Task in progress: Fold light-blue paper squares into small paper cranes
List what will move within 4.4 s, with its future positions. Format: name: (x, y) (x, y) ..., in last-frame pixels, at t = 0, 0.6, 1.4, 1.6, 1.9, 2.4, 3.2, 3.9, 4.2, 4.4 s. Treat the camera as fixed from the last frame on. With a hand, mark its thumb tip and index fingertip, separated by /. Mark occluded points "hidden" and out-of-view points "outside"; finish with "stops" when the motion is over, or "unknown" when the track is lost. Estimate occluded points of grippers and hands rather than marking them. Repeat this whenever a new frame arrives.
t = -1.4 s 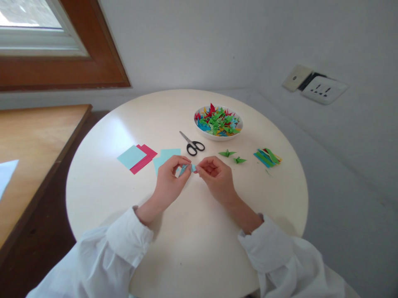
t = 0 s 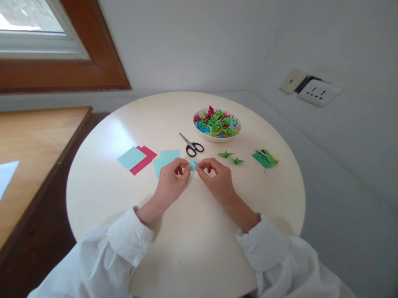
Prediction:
light-blue folded paper crane: (192, 166) (195, 163) (194, 162) (194, 161) (194, 159) (193, 157) (196, 163) stops
left hand: (187, 169)/(190, 168) (195, 167)/(189, 167) (193, 168)/(189, 164) (193, 168)/(189, 164) (193, 166)/(189, 163) (193, 166)/(187, 162) (190, 174)/(192, 164) (192, 167)/(188, 165) (189, 164)/(190, 160) (192, 168)/(193, 160)
right hand: (198, 167)/(199, 168) (198, 164)/(199, 165) (197, 166)/(191, 167) (196, 167)/(190, 167) (196, 168)/(188, 165) (201, 167)/(187, 164) (200, 164)/(201, 164) (201, 165)/(199, 158) stops

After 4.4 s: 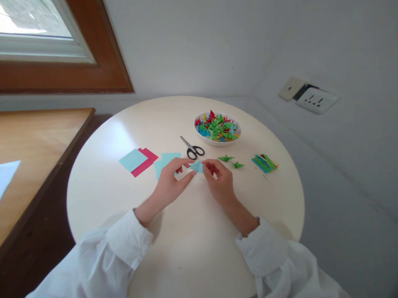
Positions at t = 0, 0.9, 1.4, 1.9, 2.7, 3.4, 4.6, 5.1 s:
light-blue folded paper crane: (197, 167) (197, 170) (196, 173) (197, 173) (196, 175) stops
left hand: (193, 171)/(194, 164) (190, 169)/(191, 170) (193, 168)/(192, 172) stops
right hand: (204, 167)/(201, 164) (195, 172)/(199, 168) (196, 169)/(197, 171) (198, 170)/(200, 172) (197, 173)/(197, 173) (197, 173)/(198, 174) (196, 174)/(196, 174) (196, 173)/(194, 173)

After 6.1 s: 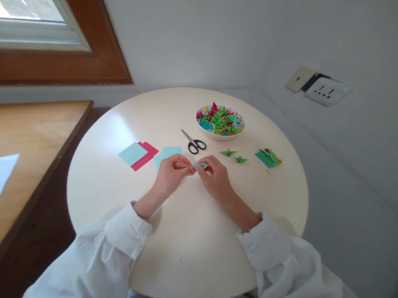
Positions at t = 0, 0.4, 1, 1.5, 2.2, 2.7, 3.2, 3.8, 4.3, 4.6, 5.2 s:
left hand: (197, 167)/(189, 165) (195, 167)/(190, 166) (192, 165)/(191, 161) (195, 164)/(195, 160) (192, 164)/(195, 166) (191, 163)/(190, 165) (191, 163)/(190, 164) (191, 163)/(189, 165) stops

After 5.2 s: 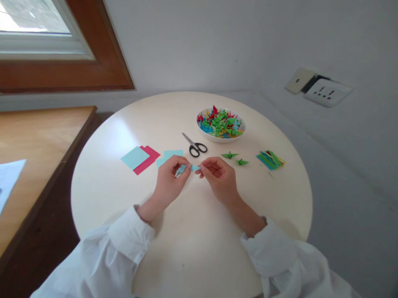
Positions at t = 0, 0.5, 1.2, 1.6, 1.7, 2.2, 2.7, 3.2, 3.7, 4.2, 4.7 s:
light-blue folded paper crane: (192, 168) (192, 169) (193, 167) (195, 168) (195, 168) (197, 171) (198, 167) (198, 164) (200, 167) (199, 172) (202, 169)
left hand: (190, 166)/(189, 168) (191, 166)/(190, 168) (197, 171)/(200, 161) (194, 171)/(201, 160) (194, 170)/(201, 161) (195, 169)/(197, 166) (196, 169)/(193, 170) (197, 171)/(192, 174) (195, 174)/(196, 174) (197, 168)/(196, 167) (195, 170)/(195, 171)
right hand: (200, 166)/(203, 165) (198, 168)/(202, 165) (197, 168)/(201, 164) (196, 168)/(201, 165) (196, 168)/(202, 165) (197, 168)/(199, 168) (199, 166)/(199, 160) (199, 167)/(203, 164) (199, 166)/(202, 165) (200, 171)/(198, 171) (199, 172)/(200, 168)

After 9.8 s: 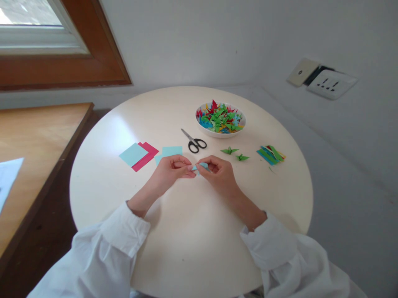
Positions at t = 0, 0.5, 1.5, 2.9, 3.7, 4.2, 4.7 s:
left hand: (197, 166)/(194, 168) (198, 166)/(194, 168) (198, 168)/(190, 167) (200, 165)/(190, 164) (201, 168)/(192, 166) (193, 163)/(185, 162) (192, 166)/(191, 158)

